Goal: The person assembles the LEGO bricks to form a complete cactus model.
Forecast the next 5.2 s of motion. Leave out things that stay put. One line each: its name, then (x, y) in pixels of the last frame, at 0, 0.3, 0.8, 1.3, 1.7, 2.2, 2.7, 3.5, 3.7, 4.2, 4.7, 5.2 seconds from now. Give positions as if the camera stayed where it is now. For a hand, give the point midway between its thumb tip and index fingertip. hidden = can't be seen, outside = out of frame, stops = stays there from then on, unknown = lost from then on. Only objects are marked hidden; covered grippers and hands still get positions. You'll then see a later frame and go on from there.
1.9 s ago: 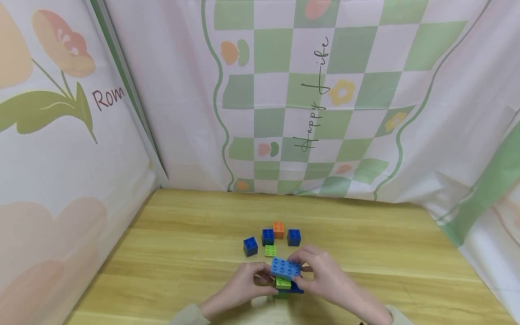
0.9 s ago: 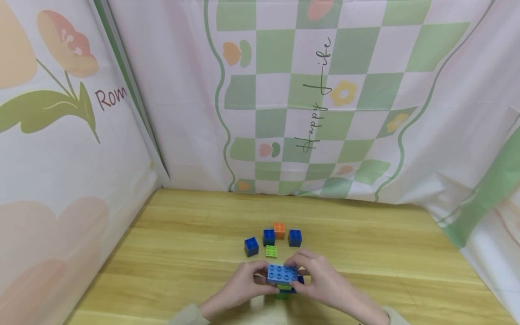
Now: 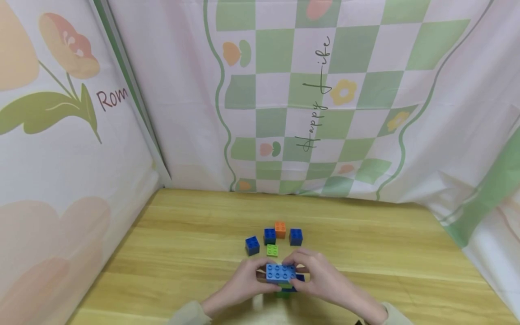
left hand: (293, 279) (293, 279) (293, 278) (293, 277) (293, 277) (292, 278) (292, 279) (292, 279) (292, 279) (293, 278) (286, 278) (268, 259)

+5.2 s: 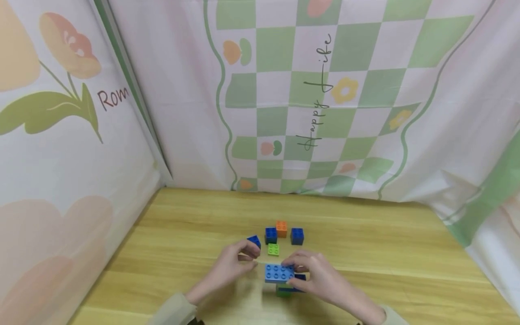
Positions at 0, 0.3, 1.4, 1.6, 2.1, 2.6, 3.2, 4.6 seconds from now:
dark blue 2x2 LEGO brick: (253, 242) (253, 242) (254, 244) (253, 244) (253, 243) (255, 245) (256, 248) (260, 261)
left hand: (269, 258) (264, 245) (266, 244) (265, 245) (264, 244) (268, 246) (268, 248) (275, 261)

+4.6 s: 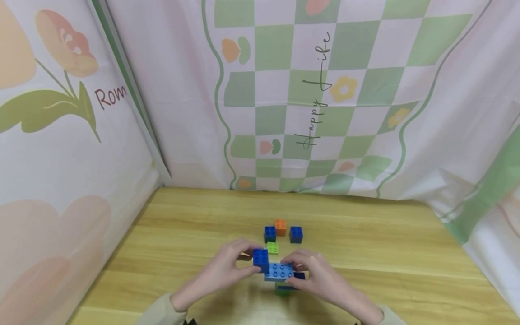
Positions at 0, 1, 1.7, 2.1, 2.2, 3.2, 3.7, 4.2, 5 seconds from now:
left hand: (274, 259) (279, 264) (278, 265) (278, 265) (278, 265) (284, 270) stops
right hand: (292, 272) (293, 272) (292, 272) (292, 271) (292, 272) (293, 272) (294, 272) (296, 271) (305, 253)

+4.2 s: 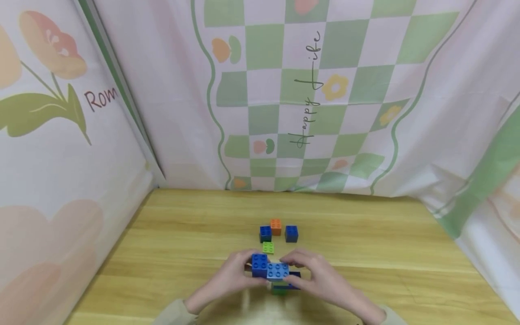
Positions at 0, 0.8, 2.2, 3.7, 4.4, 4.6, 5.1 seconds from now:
lime green 2x2 LEGO plate: (268, 247) (268, 247) (268, 247) (269, 249) (274, 249) (277, 249) (282, 252)
right hand: (291, 270) (300, 252) (284, 249) (281, 254) (288, 252) (292, 252) (297, 254)

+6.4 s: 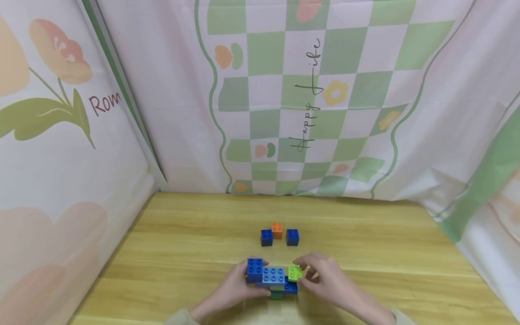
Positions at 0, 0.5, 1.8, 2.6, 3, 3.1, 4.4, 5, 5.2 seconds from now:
right hand: (307, 273) (307, 281) (308, 282) (306, 281) (306, 282) (306, 282) (308, 248) (311, 238) (311, 237)

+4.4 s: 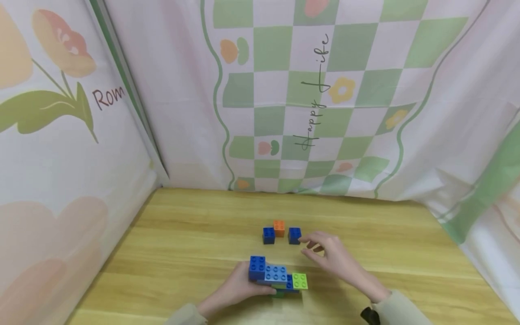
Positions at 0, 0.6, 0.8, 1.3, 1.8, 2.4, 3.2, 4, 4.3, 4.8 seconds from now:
dark blue 2x2 LEGO brick: (294, 236) (294, 236) (294, 236) (294, 236) (295, 235) (297, 237) (302, 247) (307, 256) (309, 259) (311, 268)
right hand: (311, 247) (314, 237) (314, 236) (311, 233) (309, 233) (310, 235) (315, 244) (321, 254) (323, 257) (324, 267)

